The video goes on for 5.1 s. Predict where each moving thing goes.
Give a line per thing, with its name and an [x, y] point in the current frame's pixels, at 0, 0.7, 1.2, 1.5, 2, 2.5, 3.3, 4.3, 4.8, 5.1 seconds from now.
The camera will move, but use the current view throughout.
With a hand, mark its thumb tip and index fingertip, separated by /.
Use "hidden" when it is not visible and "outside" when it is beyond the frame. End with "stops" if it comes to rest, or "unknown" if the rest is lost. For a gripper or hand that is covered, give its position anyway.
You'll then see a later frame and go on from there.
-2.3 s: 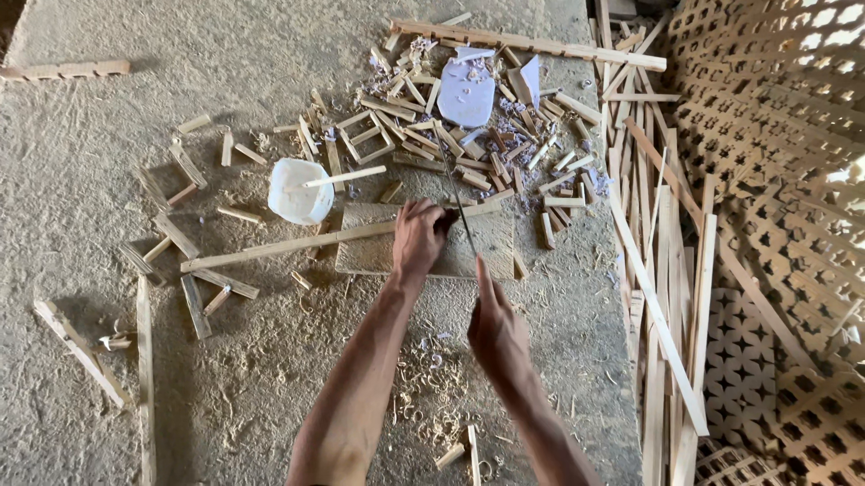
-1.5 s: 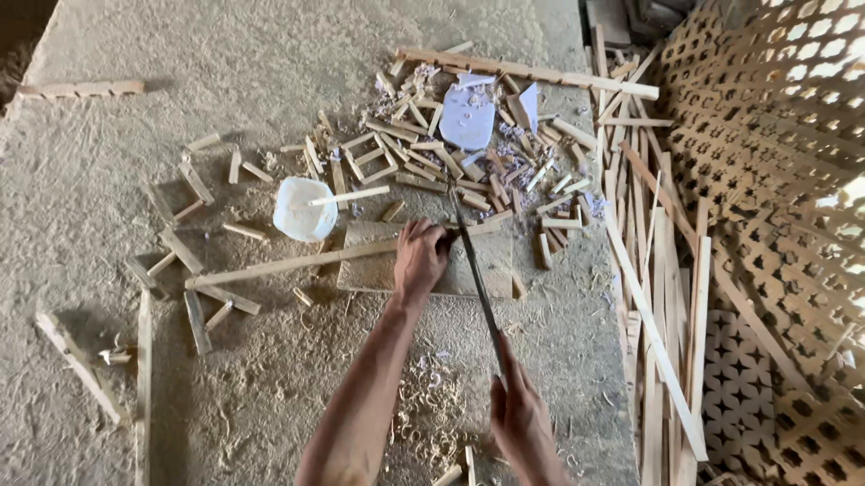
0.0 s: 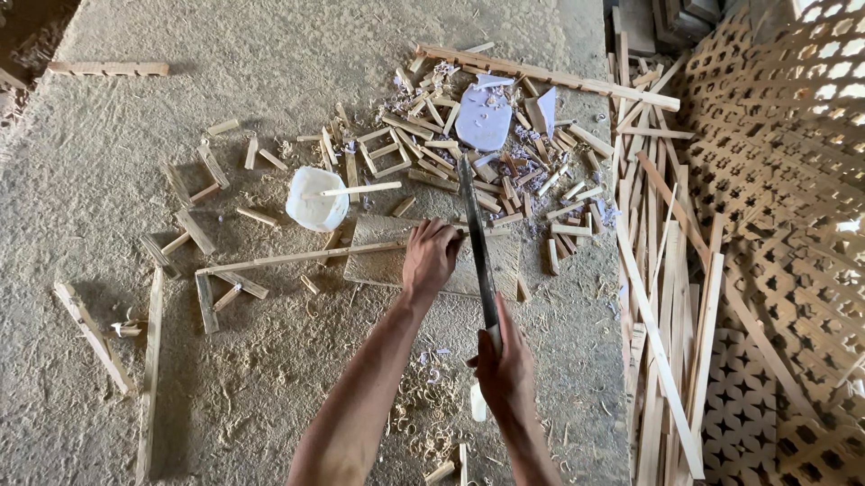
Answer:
hand saw with pale handle: [485, 288] [483, 303] [478, 272] [483, 289] [486, 305] [475, 253] [480, 284] [503, 304] [488, 283] [483, 274]
right hand: [485, 331]/[503, 296] [483, 357]/[492, 318] [478, 335]/[489, 294] [485, 353]/[499, 310] [485, 363]/[496, 324] [477, 309]/[486, 269] [479, 342]/[490, 298] [500, 360]/[526, 320] [485, 326]/[496, 299] [485, 316]/[495, 282]

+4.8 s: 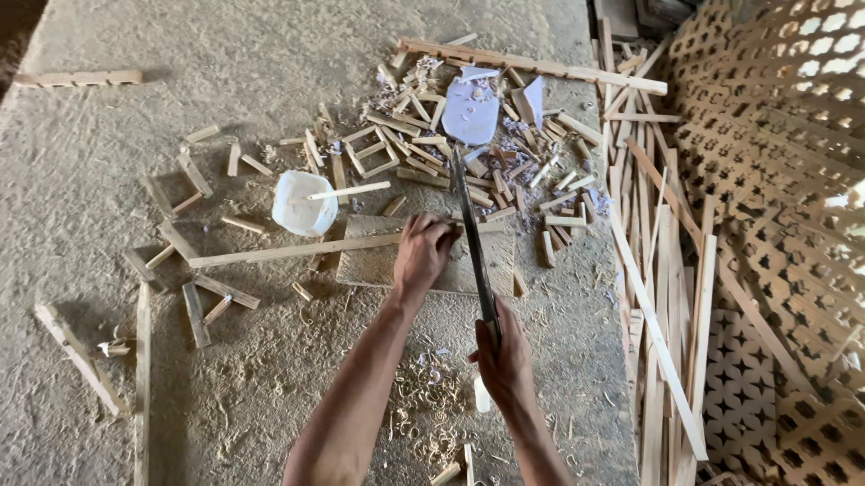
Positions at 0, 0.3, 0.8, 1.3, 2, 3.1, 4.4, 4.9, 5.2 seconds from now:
hand saw with pale handle: [482, 279] [477, 271] [477, 275] [480, 295] [485, 295] [491, 326] [478, 268] [480, 291] [483, 288]
right hand: [482, 324]/[492, 295] [481, 313]/[489, 278] [483, 326]/[489, 287] [484, 352]/[486, 309] [493, 354]/[496, 311] [481, 386]/[509, 336] [482, 312]/[489, 275] [483, 347]/[491, 309] [490, 334]/[497, 297]

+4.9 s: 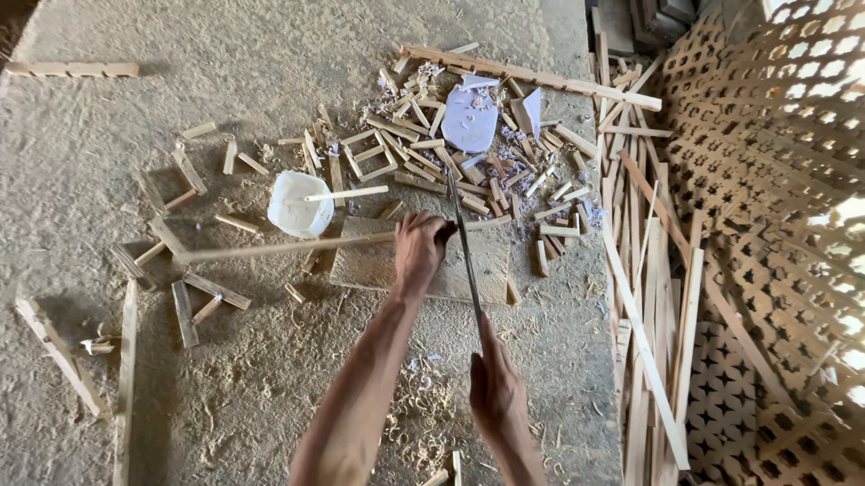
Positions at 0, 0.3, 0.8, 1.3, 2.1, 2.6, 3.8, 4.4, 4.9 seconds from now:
hand saw with pale handle: [476, 300] [480, 296] [472, 280] [474, 276] [469, 257] [483, 319] [480, 300] [482, 316] [472, 272]
right hand: [478, 356]/[487, 318] [485, 343]/[493, 306] [470, 328]/[481, 292] [473, 319]/[487, 284] [465, 303]/[479, 262] [482, 389]/[495, 345] [483, 347]/[492, 312] [486, 377]/[494, 335] [473, 324]/[482, 287]

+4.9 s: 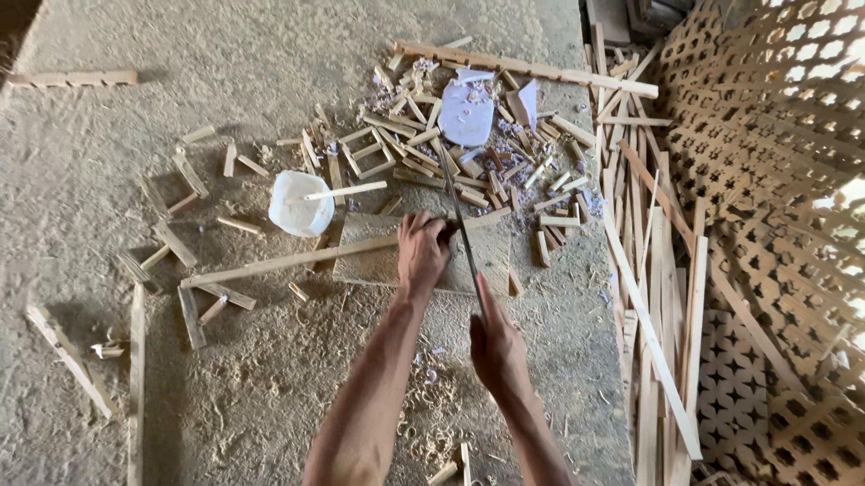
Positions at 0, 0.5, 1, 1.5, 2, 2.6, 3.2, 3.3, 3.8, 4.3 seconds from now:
hand saw with pale handle: [472, 263] [477, 273] [480, 300] [495, 328] [510, 314] [505, 334] [481, 286] [480, 281] [476, 277] [484, 292]
right hand: [474, 314]/[482, 277] [483, 319]/[491, 280] [482, 357]/[493, 316] [495, 391]/[512, 343] [522, 381]/[547, 318] [509, 386]/[508, 363] [483, 326]/[486, 307] [483, 319]/[500, 285] [481, 324]/[488, 290] [489, 346]/[497, 309]

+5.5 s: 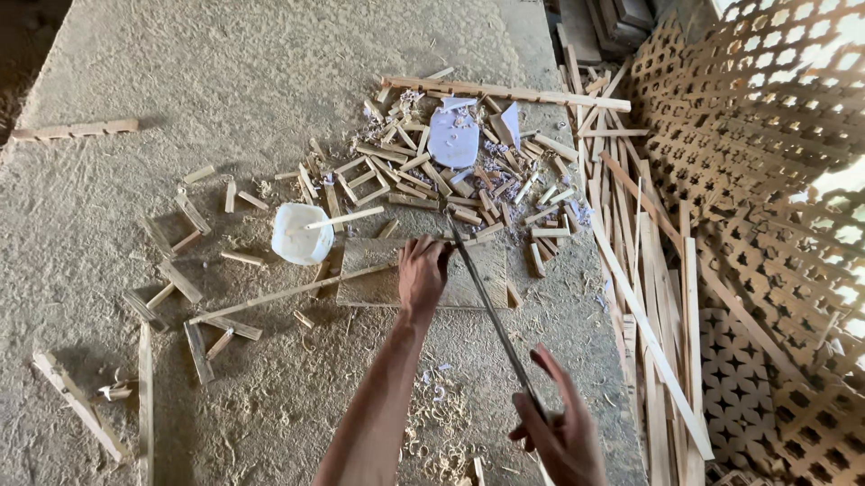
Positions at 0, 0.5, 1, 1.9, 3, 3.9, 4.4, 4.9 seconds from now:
hand saw with pale handle: [510, 351] [524, 347] [495, 332] [490, 320] [507, 326] [497, 337] [509, 347] [509, 306]
right hand: [520, 398]/[543, 349] [532, 395]/[548, 329] [510, 390]/[517, 349] [499, 374]/[501, 333] [511, 367]/[532, 315] [502, 387]/[510, 349] [523, 388]/[509, 369] [526, 351]/[521, 331]

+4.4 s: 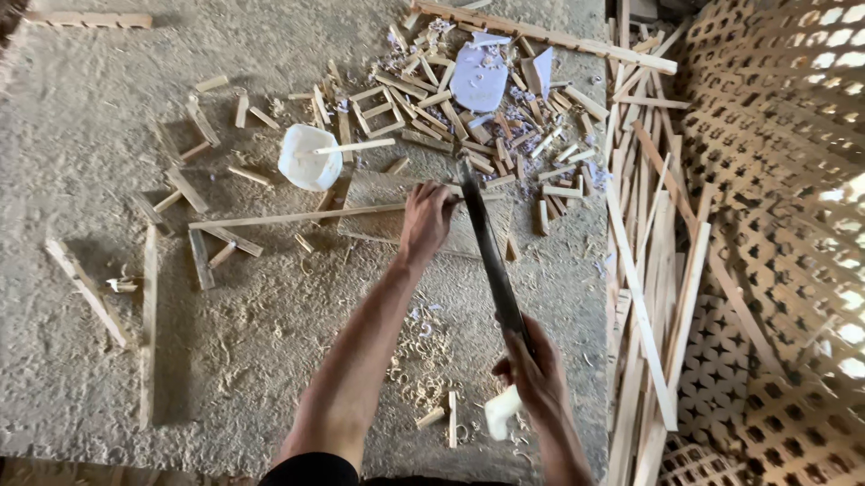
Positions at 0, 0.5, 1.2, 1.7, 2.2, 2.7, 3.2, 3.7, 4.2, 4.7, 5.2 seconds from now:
hand saw with pale handle: [501, 294] [508, 254] [480, 224] [475, 220] [477, 239] [473, 216] [481, 244] [489, 252] [486, 235] [477, 224] [472, 226]
right hand: [509, 333]/[499, 315] [517, 299]/[515, 281] [479, 269]/[494, 235] [476, 267]/[484, 230] [477, 290]/[481, 247] [474, 257]/[483, 222] [486, 297]/[494, 258] [487, 297]/[500, 252] [484, 276]/[497, 243] [482, 268]/[485, 232] [473, 277]/[479, 238]

